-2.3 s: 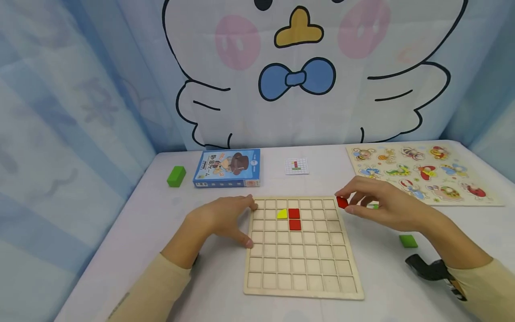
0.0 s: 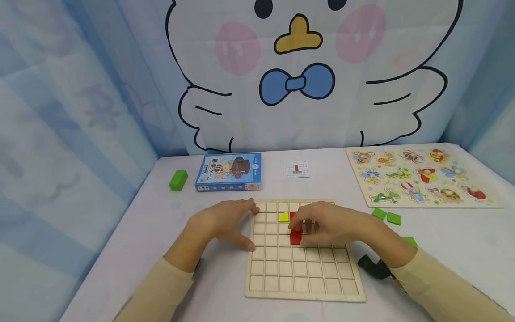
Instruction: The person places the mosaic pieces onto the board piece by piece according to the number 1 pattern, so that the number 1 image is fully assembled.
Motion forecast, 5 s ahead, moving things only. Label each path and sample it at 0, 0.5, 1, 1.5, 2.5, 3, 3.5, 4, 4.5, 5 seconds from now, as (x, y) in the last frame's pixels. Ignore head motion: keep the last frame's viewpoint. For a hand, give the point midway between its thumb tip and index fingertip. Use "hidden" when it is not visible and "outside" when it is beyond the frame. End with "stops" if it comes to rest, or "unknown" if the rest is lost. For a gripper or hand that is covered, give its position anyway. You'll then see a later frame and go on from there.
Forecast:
right hand: (295, 237) (295, 244) (300, 243) (310, 231) (338, 215) (364, 213) (386, 219) (396, 232) (402, 238) (400, 239)

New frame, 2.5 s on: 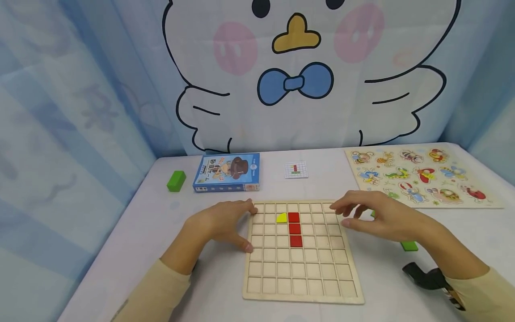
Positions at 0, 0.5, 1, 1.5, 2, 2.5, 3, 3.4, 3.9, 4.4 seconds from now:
green square tile: (410, 245) (410, 245) (410, 245) (410, 245) (410, 245) (404, 242) (399, 222) (388, 218) (372, 214) (349, 217)
right hand: (337, 216) (363, 214) (385, 219) (395, 233) (402, 239) (399, 239) (395, 223) (383, 219) (371, 216) (349, 218)

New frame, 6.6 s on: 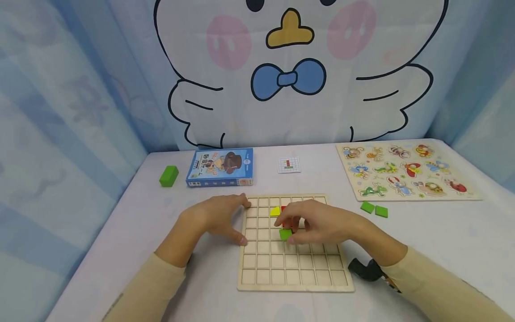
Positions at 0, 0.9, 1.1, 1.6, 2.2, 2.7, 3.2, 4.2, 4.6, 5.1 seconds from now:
green square tile: (286, 234) (277, 245) stops
right hand: (283, 235) (274, 239) (276, 239) (278, 237) (289, 229) (304, 220) (325, 216) (355, 206) (365, 204) (375, 204)

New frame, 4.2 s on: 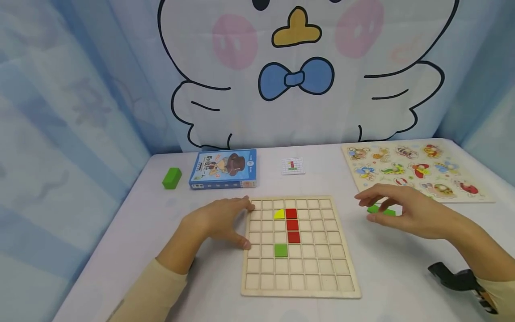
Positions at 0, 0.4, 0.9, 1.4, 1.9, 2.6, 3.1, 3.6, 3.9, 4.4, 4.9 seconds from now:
green square tile: (389, 213) (389, 213) (389, 213) (389, 213) (389, 214) (372, 196) (354, 198) (331, 204) (322, 212) (311, 222) (302, 238)
right hand: (362, 209) (372, 207) (382, 206) (384, 211) (386, 212) (371, 199) (352, 200) (331, 205) (321, 210) (309, 223) (299, 237)

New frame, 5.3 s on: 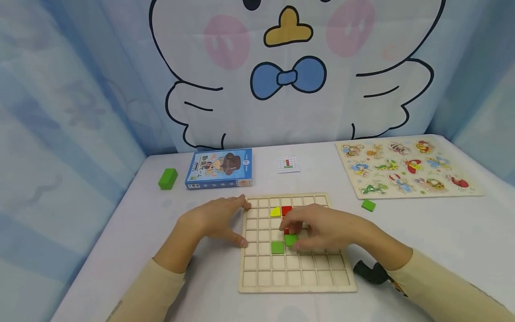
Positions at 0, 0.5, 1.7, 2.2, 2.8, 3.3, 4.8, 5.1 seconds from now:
green square tile: (368, 206) (368, 206) (368, 206) (368, 206) (368, 206) (368, 206) (378, 209) (376, 206)
right hand: (289, 241) (292, 242) (303, 231) (320, 218) (345, 204) (357, 199) (375, 209) (371, 206)

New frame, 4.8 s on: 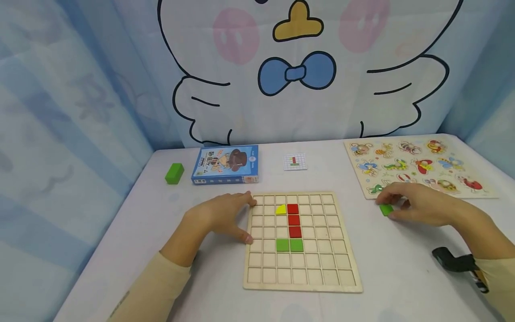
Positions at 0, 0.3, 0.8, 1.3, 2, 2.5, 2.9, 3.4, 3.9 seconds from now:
green square tile: (386, 209) (384, 206) (375, 202) (363, 200) (343, 210) (332, 218) (327, 223) (318, 228) (313, 237)
right hand: (383, 210) (379, 206) (372, 203) (361, 203) (341, 211) (329, 217) (322, 222) (316, 230) (310, 238)

